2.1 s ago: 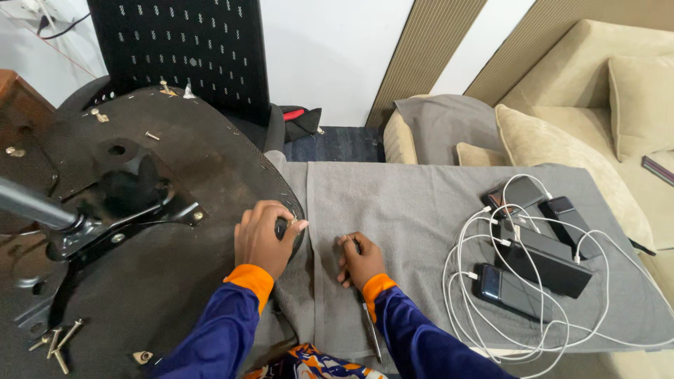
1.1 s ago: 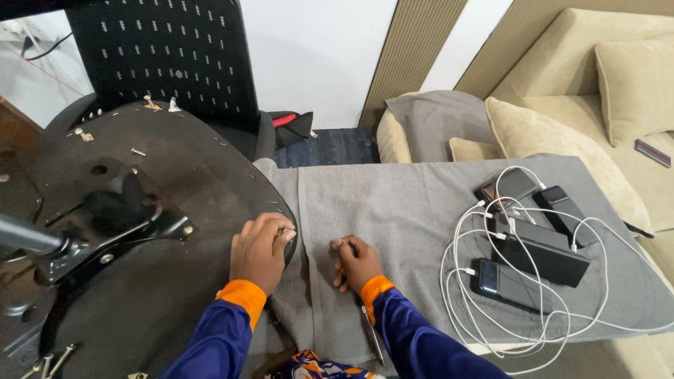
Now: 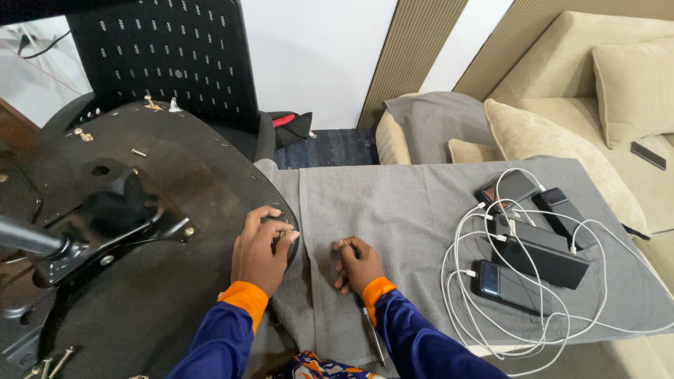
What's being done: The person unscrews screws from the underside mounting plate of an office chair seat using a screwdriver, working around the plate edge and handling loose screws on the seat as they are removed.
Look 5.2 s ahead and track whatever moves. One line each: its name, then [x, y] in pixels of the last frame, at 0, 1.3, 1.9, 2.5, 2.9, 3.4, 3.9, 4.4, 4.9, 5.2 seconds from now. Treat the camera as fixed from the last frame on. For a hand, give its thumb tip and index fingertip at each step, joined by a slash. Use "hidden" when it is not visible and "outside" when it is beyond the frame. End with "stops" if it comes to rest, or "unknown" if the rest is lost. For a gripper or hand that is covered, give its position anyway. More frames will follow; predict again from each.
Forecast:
black-handled screwdriver: [366, 312] [366, 312] [365, 313] [367, 313] [367, 312] [364, 307] [360, 298] stops
small metal screw: [286, 235] [285, 233] [282, 236] [287, 233] [286, 233] [286, 231] [285, 230] [285, 226] [274, 229] [282, 226]
left hand: [296, 235]/[288, 230] [296, 243]/[280, 217] [291, 237]/[285, 233] [301, 238]/[284, 223] [303, 237]/[284, 222] [294, 235]/[287, 223] [295, 237]/[288, 223] [300, 235]/[280, 223] [290, 228]/[278, 228] [292, 233]/[273, 222]

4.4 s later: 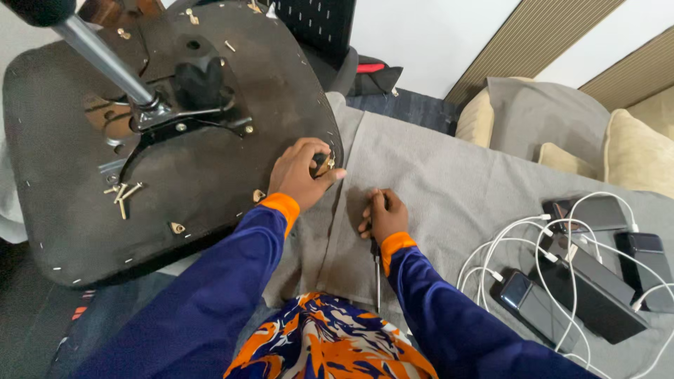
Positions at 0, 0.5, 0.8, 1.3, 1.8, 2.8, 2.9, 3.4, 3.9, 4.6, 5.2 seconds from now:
black-handled screwdriver: [377, 256] [376, 253] [378, 256] [376, 251] [376, 255] [391, 136] [386, 132] [362, 127] [359, 123] [335, 126] [331, 132]
small metal screw: [330, 162] [319, 162] [327, 162] [325, 167] [326, 168] [331, 177] [329, 176] [327, 170] [331, 171] [330, 171] [329, 179]
left hand: [340, 176]/[326, 159] [333, 167]/[323, 163] [334, 172]/[321, 156] [332, 170]/[325, 163] [322, 196]/[313, 167] [323, 191]/[328, 165] [324, 189]/[323, 162] [324, 174]/[328, 161] [332, 172]/[328, 164] [334, 172]/[325, 166] [339, 185]/[328, 167]
right hand: [376, 191]/[367, 198] [374, 189]/[365, 196] [378, 189]/[370, 195] [376, 188]/[369, 195] [375, 191]/[367, 197] [382, 122]/[415, 74] [373, 120]/[401, 67] [348, 118]/[364, 70] [341, 116]/[354, 64] [317, 110]/[320, 61] [326, 111]/[313, 55]

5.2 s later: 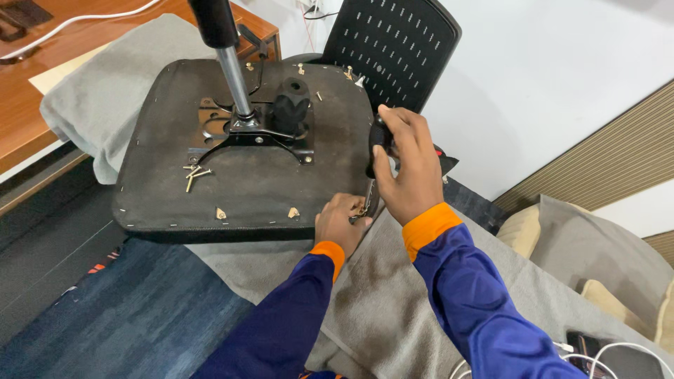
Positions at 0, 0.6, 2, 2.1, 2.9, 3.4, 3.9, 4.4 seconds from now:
black-handled screwdriver: [375, 164] [379, 159] [387, 168] [378, 173] [366, 181] [368, 172] [377, 166] [382, 164]
left hand: [369, 222]/[365, 204] [361, 211]/[353, 183] [398, 192]/[382, 161] [388, 176]/[383, 161] [364, 216]/[358, 203] [358, 219]/[360, 200] stops
right hand: [376, 149]/[379, 109] [377, 149]/[390, 108] [374, 138]/[413, 157] [365, 154]/[403, 151] [353, 169]/[366, 151] [344, 141]/[369, 133] [364, 131]/[392, 139] [378, 160]/[379, 123]

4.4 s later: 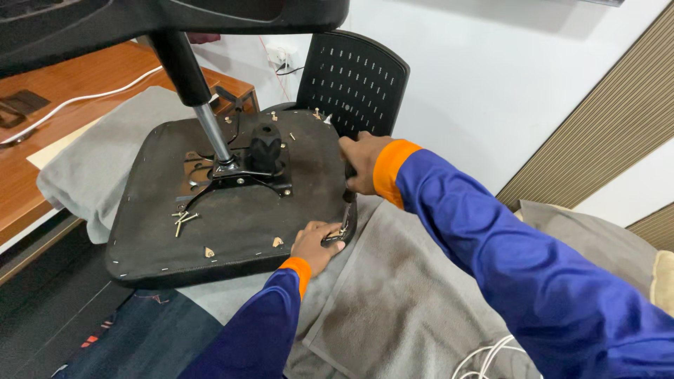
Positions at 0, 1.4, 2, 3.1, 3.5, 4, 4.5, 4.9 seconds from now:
black-handled screwdriver: [350, 187] [346, 188] [351, 193] [337, 176] [340, 175] [345, 181] [340, 180] [346, 183]
left hand: [342, 246]/[341, 226] [340, 247]/[340, 227] [339, 248]/[341, 227] [339, 252]/[338, 232] [337, 253]/[337, 233] [339, 255]/[340, 231] [337, 247]/[339, 228] [333, 244]/[326, 219]
right hand: [345, 184]/[342, 153] [355, 185]/[341, 174] [345, 179]/[357, 168] [336, 165]/[336, 135] [339, 170]/[340, 148] [333, 175]/[350, 151] [334, 184]/[340, 157] [337, 183]/[349, 156]

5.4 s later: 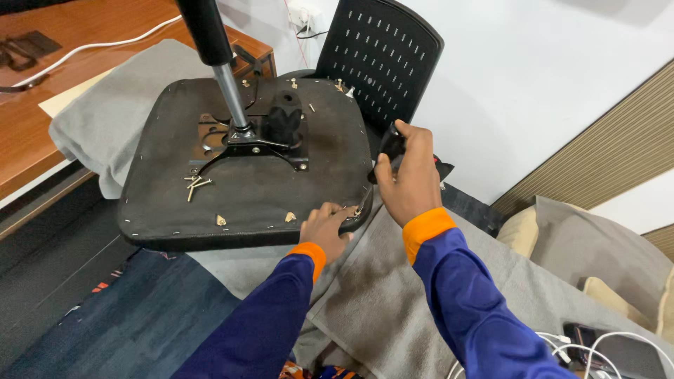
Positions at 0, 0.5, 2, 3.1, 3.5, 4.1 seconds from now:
black-handled screwdriver: [382, 160] [368, 158] [364, 154] [365, 155] [372, 154] [364, 155]
right hand: [380, 158]/[400, 125] [357, 158]/[376, 120] [359, 147]/[367, 108] [361, 155]/[369, 112] [365, 156]/[383, 113] [355, 162]/[366, 116]

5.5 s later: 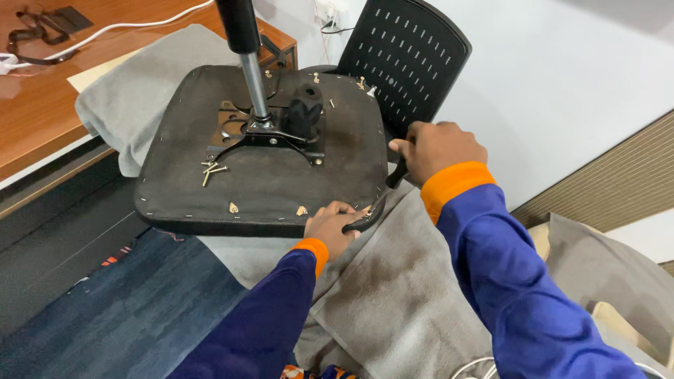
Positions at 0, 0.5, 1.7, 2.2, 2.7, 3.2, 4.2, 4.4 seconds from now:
black-handled screwdriver: [397, 175] [396, 175] [392, 169] [387, 169] [392, 159] [386, 164] [372, 176] [383, 170]
left hand: [357, 235]/[368, 212] [356, 238]/[365, 216] [252, 168]/[329, 165] [257, 195]/[330, 194] [321, 202]/[341, 212] [385, 194]/[375, 155] [378, 191]/[374, 172] [374, 192]/[378, 183]
right hand: [394, 146]/[413, 145] [407, 143]/[406, 133] [397, 154]/[407, 130] [392, 156]/[404, 127] [391, 159]/[413, 128] [380, 157]/[396, 130] [360, 170]/[369, 146] [365, 168]/[375, 144]

